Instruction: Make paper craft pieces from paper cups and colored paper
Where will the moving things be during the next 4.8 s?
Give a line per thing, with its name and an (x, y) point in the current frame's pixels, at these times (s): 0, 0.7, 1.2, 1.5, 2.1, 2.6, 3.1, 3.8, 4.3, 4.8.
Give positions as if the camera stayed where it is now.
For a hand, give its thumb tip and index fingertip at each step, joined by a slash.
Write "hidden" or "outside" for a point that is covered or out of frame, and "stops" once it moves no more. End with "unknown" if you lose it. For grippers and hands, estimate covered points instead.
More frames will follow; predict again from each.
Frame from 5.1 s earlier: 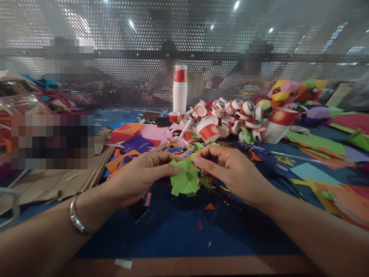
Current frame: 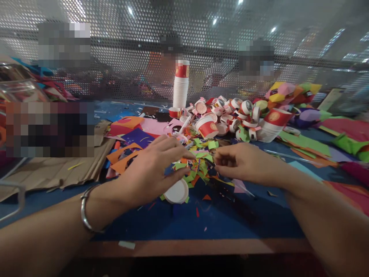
clear pen with black ends: hidden (227, 194) (217, 186) (217, 166) (219, 152) (210, 169) (212, 155) (218, 154) (210, 166) (208, 167)
left hand: (188, 165)/(196, 158) (189, 168)/(197, 165) (186, 167)/(196, 168) (181, 162)/(191, 163) (169, 203)/(176, 158) (171, 205)/(176, 174) (180, 196)/(181, 167) (161, 154)/(166, 147) (174, 213)/(181, 174) (173, 202)/(178, 180)
right hand: (216, 170)/(222, 172) (193, 175)/(196, 171) (192, 167)/(191, 168) (188, 173)/(184, 165) (201, 159)/(197, 158) (193, 178)/(193, 178) (198, 165)/(198, 170) (203, 164)/(202, 165) (193, 176)/(192, 179) (192, 178)/(190, 179)

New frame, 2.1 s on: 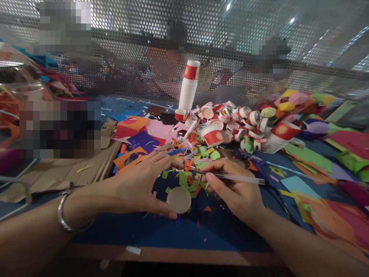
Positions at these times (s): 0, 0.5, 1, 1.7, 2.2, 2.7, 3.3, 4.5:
clear pen with black ends: (229, 177) (218, 190) (221, 177) (228, 179) (219, 189) (216, 188) (213, 189) (217, 197)
left hand: (174, 213)/(182, 168) (176, 213)/(181, 182) (185, 207)/(186, 176) (167, 163)/(173, 154) (179, 222)/(186, 184) (177, 210)/(183, 189) stops
right hand: (207, 173)/(204, 172) (198, 191)/(198, 192) (204, 179)/(204, 184) (210, 180)/(209, 181) (199, 190)/(198, 193) (197, 191)/(197, 193) (195, 192)/(194, 194) (198, 198)/(196, 202)

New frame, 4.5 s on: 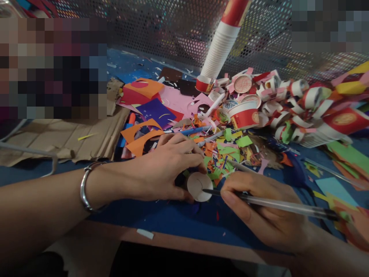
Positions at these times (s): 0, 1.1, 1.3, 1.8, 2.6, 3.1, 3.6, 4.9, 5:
clear pen with black ends: (270, 203) (259, 195) (263, 196) (269, 203) (270, 206) (257, 197) (262, 196) (266, 200) (267, 202)
right hand: (227, 192)/(226, 199) (221, 183)/(217, 188) (223, 184)/(219, 190) (229, 187)/(225, 193) (227, 195)/(223, 202) (221, 188)/(216, 194) (224, 185)/(219, 189) (226, 183)/(220, 185) (226, 184)/(220, 186)

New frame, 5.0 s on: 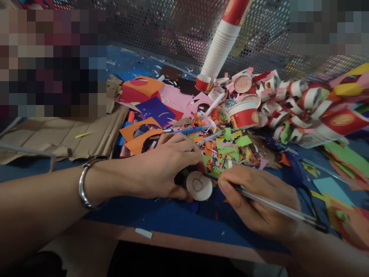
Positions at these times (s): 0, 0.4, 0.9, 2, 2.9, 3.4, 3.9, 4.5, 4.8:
clear pen with black ends: (266, 201) (273, 208) (272, 206) (275, 196) (262, 193) (260, 188) (253, 190) (251, 184) (249, 186)
right hand: (225, 183)/(219, 185) (229, 187)/(225, 193) (227, 187)/(222, 191) (228, 186)/(226, 196) (218, 187)/(216, 195) (219, 184)/(218, 195) (214, 186)/(212, 193) (214, 180)/(213, 183) (211, 182)/(208, 183)

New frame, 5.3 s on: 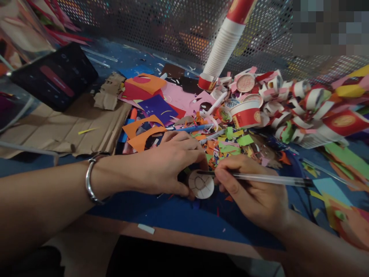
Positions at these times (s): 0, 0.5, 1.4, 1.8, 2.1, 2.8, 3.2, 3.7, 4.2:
clear pen with black ends: (255, 178) (253, 182) (280, 181) (274, 179) (275, 179) (275, 190) stops
right hand: (218, 174)/(216, 175) (215, 175)/(213, 176) (233, 171)/(230, 176) (229, 173)/(229, 181) (230, 173)/(228, 182) (227, 177)/(227, 187) stops

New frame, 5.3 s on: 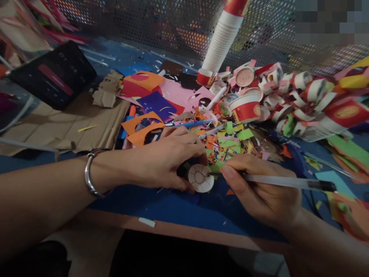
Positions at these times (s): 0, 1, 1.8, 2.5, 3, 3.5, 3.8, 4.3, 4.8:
clear pen with black ends: (273, 180) (275, 181) (276, 177) (275, 177) (276, 178) (272, 171) (269, 171) (261, 170) (262, 170)
right hand: (226, 168)/(224, 179) (223, 171)/(224, 181) (225, 170)/(227, 183) (224, 172)/(225, 186) (225, 173)/(228, 189) (224, 169)/(227, 185) (222, 168)/(223, 181) (216, 170)/(218, 182) (216, 169)/(217, 183)

